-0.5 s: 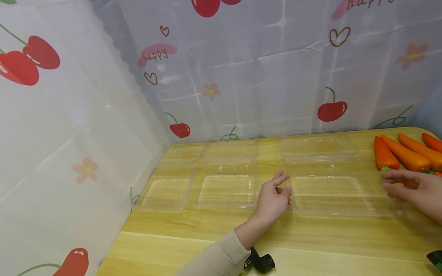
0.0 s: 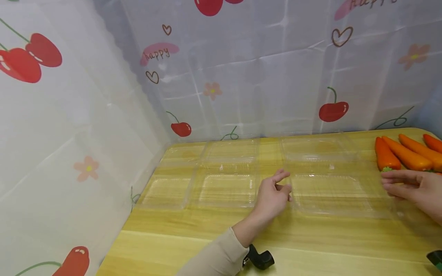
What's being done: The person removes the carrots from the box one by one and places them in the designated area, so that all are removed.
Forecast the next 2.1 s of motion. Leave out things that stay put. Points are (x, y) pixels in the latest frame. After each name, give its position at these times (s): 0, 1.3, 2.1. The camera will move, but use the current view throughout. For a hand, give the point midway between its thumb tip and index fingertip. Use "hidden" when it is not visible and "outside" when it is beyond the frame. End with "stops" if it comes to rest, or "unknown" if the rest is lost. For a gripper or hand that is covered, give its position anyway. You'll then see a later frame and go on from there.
large clear plastic clamshell box: (331, 178) (304, 174) (298, 175)
left hand: (293, 179) (266, 174) (262, 176)
right hand: (385, 177) (349, 176) (344, 176)

